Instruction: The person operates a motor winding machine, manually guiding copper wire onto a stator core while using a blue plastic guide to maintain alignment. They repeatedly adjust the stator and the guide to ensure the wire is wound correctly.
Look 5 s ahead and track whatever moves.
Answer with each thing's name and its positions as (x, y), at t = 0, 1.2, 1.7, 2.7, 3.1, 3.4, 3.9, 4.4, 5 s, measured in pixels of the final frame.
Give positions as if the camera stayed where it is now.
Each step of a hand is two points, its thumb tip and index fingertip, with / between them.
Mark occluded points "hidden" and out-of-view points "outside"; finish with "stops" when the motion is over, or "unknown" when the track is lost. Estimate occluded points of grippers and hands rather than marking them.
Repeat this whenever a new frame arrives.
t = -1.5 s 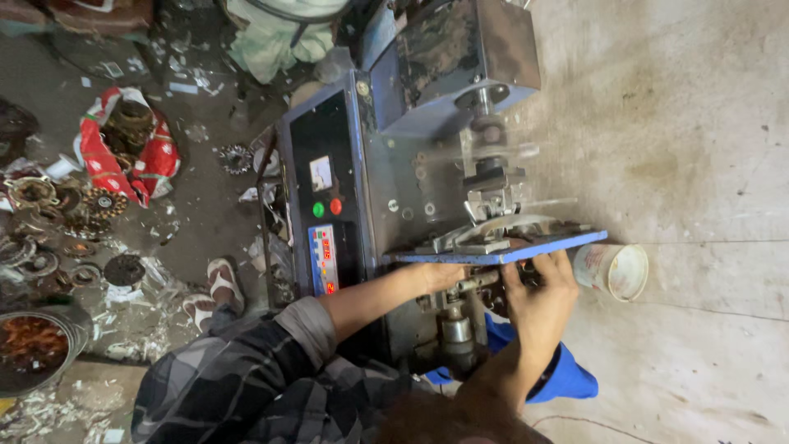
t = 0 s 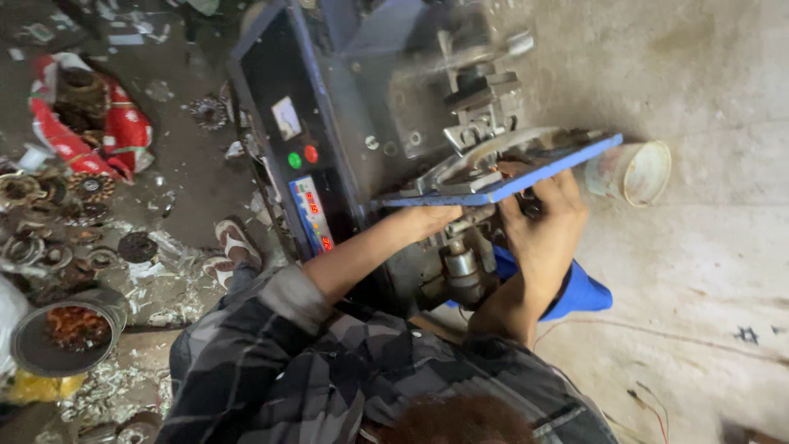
stator core with copper windings: (523, 197) (527, 196) (527, 193) (512, 190) (501, 196) (494, 222) (493, 219) (494, 224) (498, 214)
perforated metal winding arm: (481, 59) (431, 69) (469, 64) (441, 124) stops
left hand: (476, 180)/(496, 168) (386, 62)/(420, 66) (415, 26)/(402, 24) (486, 207)/(477, 179) (493, 225)/(479, 179) (478, 244)/(486, 208) (469, 252)/(459, 188) (467, 198)/(488, 194) (481, 187)/(494, 177)
right hand: (504, 188)/(510, 162) (508, 187)/(517, 162) (513, 185)/(520, 167) (503, 187)/(516, 167) (505, 192)/(526, 173) (494, 223)/(530, 218) (496, 217)/(506, 208) (500, 210)/(513, 199) (496, 200)/(506, 186)

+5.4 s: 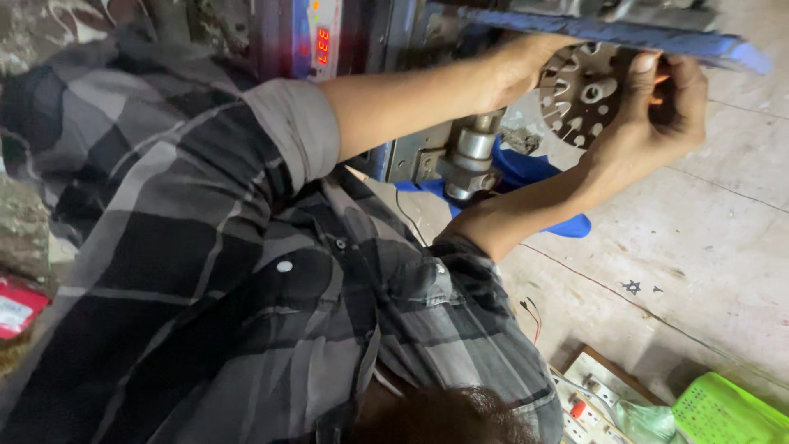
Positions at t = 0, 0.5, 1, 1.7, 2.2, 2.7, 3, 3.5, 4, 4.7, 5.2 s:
stator core with copper windings: (602, 86) (600, 98) (633, 115) (685, 106) (682, 103) (688, 100) (688, 100) (693, 102) stops
left hand: (594, 33)/(601, 34) (562, 56)/(555, 59) outside outside (552, 63)/(562, 56) (540, 48)/(554, 28) (540, 55)/(565, 36) (540, 34)/(555, 33) (545, 58)/(567, 34) (546, 42)/(568, 29) (555, 54)/(569, 43)
right hand: (645, 53)/(661, 49) (642, 61)/(663, 60) (661, 69)/(692, 56) (670, 78)/(718, 50) (664, 78)/(718, 44) (666, 78)/(725, 44) (666, 78)/(725, 45) (672, 79)/(729, 43) (673, 78)/(727, 47) (682, 74)/(737, 40) (671, 80)/(733, 44)

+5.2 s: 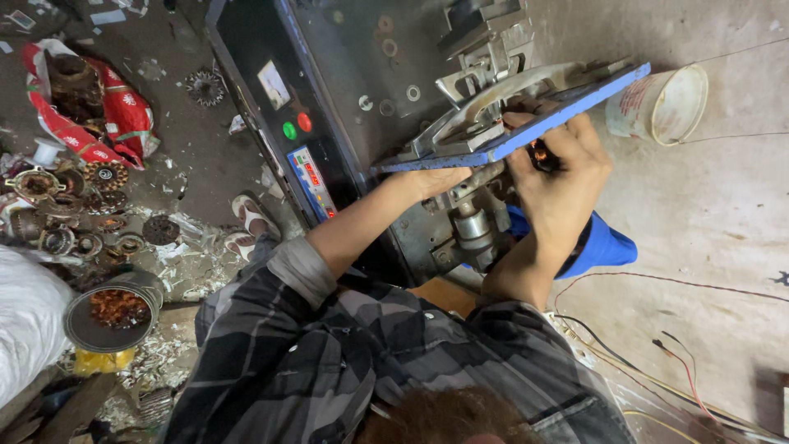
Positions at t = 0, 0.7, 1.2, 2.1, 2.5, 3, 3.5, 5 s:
left hand: (475, 142)/(489, 126) (466, 146)/(491, 117) (474, 119)/(495, 109) (477, 129)/(493, 115) (477, 121)/(493, 110) (481, 136)/(498, 119) (471, 140)/(489, 117) (474, 131)/(490, 120)

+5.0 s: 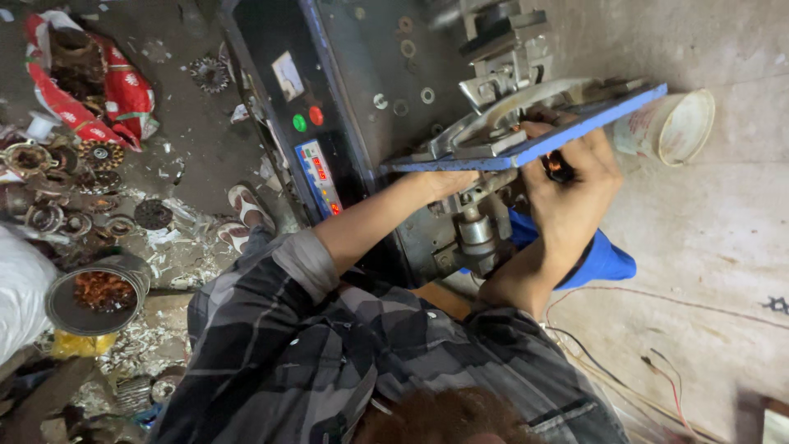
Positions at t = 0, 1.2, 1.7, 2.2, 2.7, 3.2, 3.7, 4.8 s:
stator core with copper windings: (547, 163) (551, 160) (550, 160) (564, 157) (567, 152) (569, 150) (572, 146) (556, 147)
left hand: (489, 137)/(505, 128) (489, 144)/(511, 127) (498, 155)/(514, 144) (298, 162)/(309, 142) outside outside outside outside
right hand: (525, 155)/(536, 125) (525, 150)/(540, 120) (527, 151)/(541, 118) (541, 145)/(553, 119) (548, 141)/(557, 115) (548, 137)/(559, 115) (548, 134)/(561, 106) (538, 139)/(556, 123)

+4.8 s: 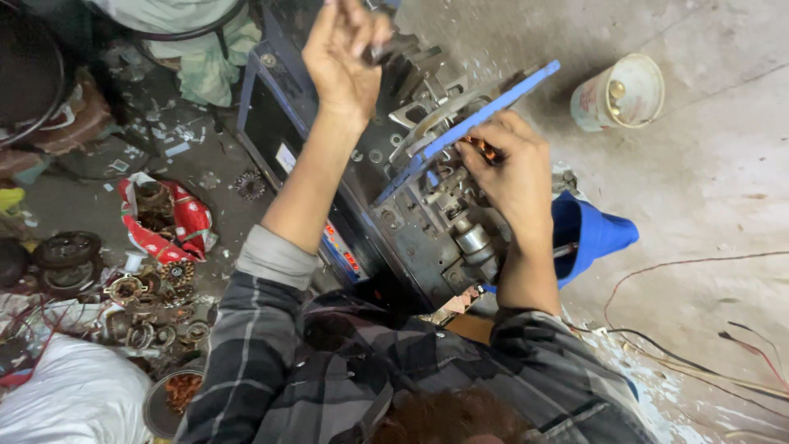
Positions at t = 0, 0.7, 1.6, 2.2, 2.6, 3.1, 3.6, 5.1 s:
stator core with copper windings: (480, 150) (469, 159) (464, 190) (479, 196) (487, 186) (490, 180) (495, 175) (481, 175)
perforated metal winding arm: (385, 49) (438, 56) stops
left hand: (334, 5)/(358, 27) (460, 195)/(433, 149) (456, 214)/(454, 175) (455, 205)/(482, 184) (453, 164)/(468, 151) (461, 157)/(478, 148) (472, 154)/(485, 143) (382, 238)/(392, 228)
right hand: (464, 149)/(470, 131) (458, 152)/(465, 134) (465, 185)/(471, 168) (482, 194)/(488, 181) (478, 171)/(483, 158) (477, 161)/(481, 147) (476, 156)/(482, 146) (464, 163)/(463, 143)

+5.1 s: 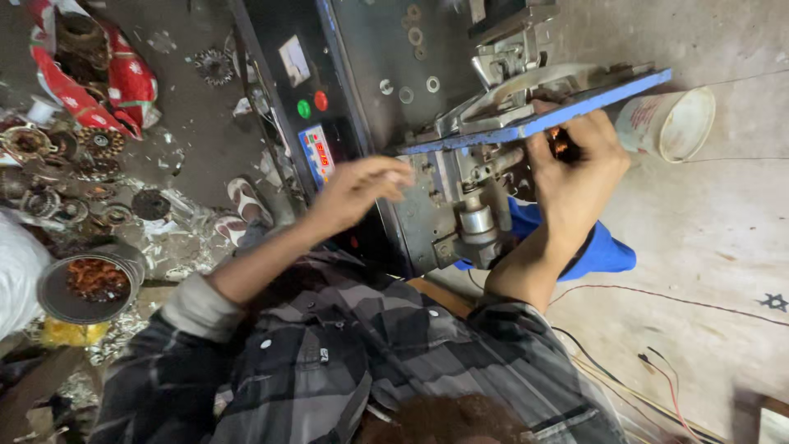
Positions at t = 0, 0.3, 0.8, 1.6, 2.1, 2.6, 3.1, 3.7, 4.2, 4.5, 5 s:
stator core with copper windings: (550, 146) (554, 144) (543, 144) (529, 167) (519, 168) (516, 170) (549, 170) (557, 152) (557, 151) (558, 157) (551, 165)
left hand: (393, 178)/(406, 170) (481, 141)/(495, 132) (492, 113)/(509, 95) (514, 128)/(531, 128) (511, 144)/(541, 133) (513, 143)/(537, 133) (513, 164)/(524, 155) (501, 140)/(520, 118) (498, 144)/(515, 119) (498, 122)/(522, 113) (507, 127)/(526, 121)
right hand: (534, 125)/(547, 100) (536, 118)/(552, 96) (530, 125)/(546, 96) (526, 138)/(539, 129) (520, 143)/(528, 126) (515, 142)/(531, 129) (542, 144)/(558, 119) (533, 138)/(550, 107) (533, 135)/(546, 107) (543, 130)/(551, 109) (537, 141)/(554, 116)

